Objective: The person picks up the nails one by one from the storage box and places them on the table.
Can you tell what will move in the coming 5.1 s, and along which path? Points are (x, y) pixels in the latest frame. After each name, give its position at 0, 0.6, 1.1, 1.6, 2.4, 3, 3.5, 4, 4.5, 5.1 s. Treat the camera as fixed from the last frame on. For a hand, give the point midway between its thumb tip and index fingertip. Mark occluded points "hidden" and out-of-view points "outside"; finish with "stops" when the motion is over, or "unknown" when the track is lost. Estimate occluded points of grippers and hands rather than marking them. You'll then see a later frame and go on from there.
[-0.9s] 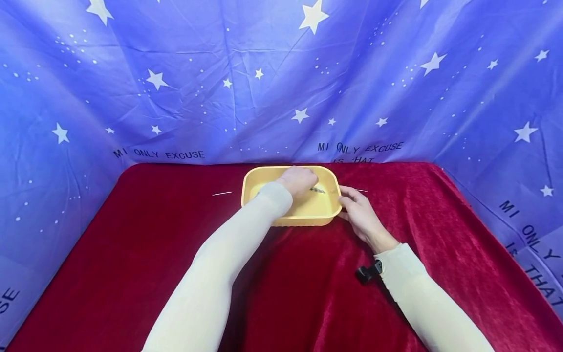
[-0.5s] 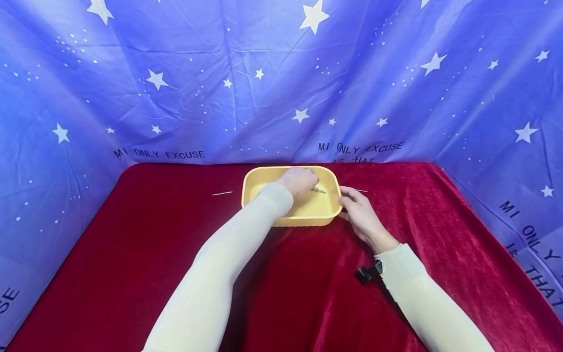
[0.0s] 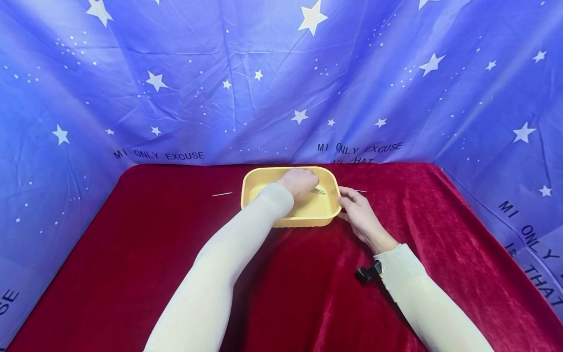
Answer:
thin metal nail: (317, 193) (316, 193) (316, 193) (312, 187) (296, 180) (284, 181) (272, 180) (258, 182) (246, 183) (231, 187)
left hand: (316, 188) (316, 188) (316, 187) (311, 182) (292, 177) (279, 178) (264, 179) (253, 180) (239, 183) (223, 189)

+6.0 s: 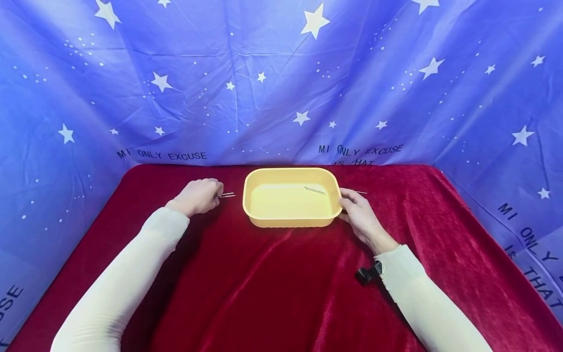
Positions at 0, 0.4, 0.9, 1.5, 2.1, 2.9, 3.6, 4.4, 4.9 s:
left hand: (221, 199) (220, 202) (220, 203) (220, 203) (221, 201) (229, 188) (247, 177) (269, 174) (283, 175)

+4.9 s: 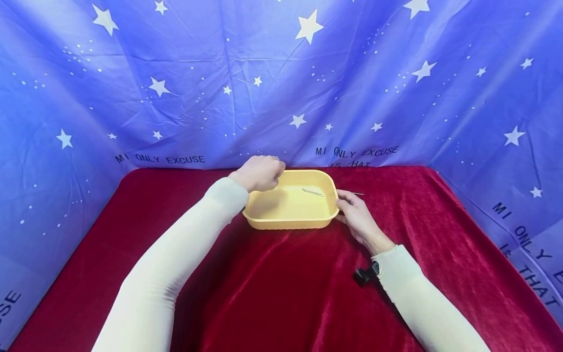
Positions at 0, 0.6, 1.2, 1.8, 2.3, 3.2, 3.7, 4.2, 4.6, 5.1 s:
thin metal nail: (311, 193) (311, 193) (311, 193) (311, 193) (316, 193) (313, 197) (313, 196) (312, 191) (308, 188) (300, 185)
left hand: (280, 177) (298, 181) (309, 185) (312, 189) (314, 190) (312, 191) (312, 191) (309, 186) (305, 184) (297, 182)

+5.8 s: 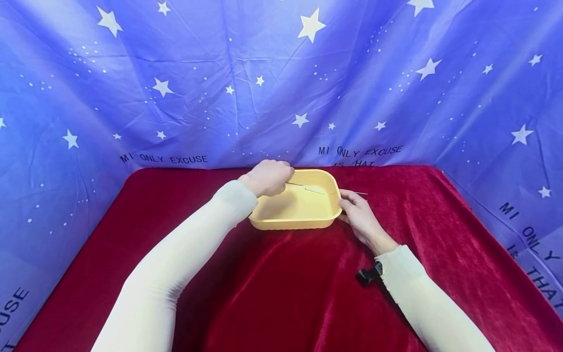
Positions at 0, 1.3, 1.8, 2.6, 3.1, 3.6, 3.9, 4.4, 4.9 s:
thin metal nail: (295, 184) (258, 189) (245, 191) (233, 196) (228, 203) stops
left hand: (290, 182) (256, 189) (243, 194) (227, 201) (223, 206) stops

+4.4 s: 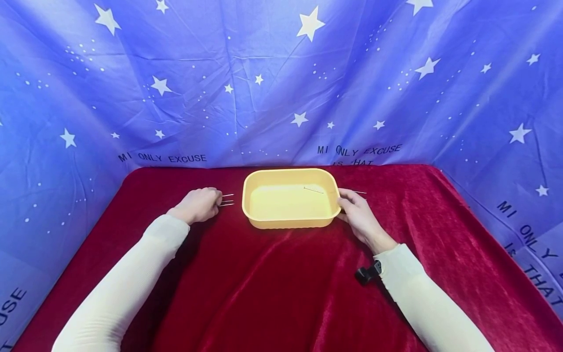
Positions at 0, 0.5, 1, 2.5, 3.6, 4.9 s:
left hand: (221, 207) (220, 208) (225, 203) (267, 172) (305, 175) (322, 188)

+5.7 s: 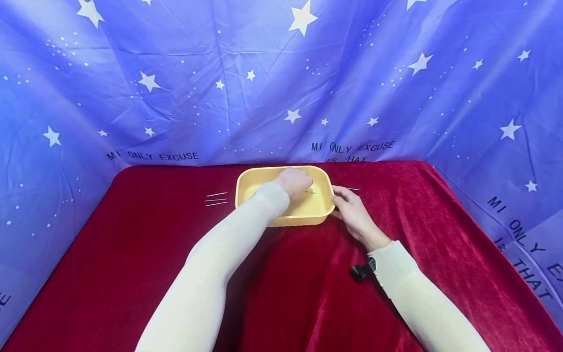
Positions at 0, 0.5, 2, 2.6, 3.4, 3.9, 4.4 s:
thin metal nail: (310, 192) (308, 192) (293, 177) (278, 176) (249, 181) (235, 184) (221, 191)
left hand: (310, 188) (308, 188) (288, 175) (273, 176) (247, 181) (230, 186) (214, 195)

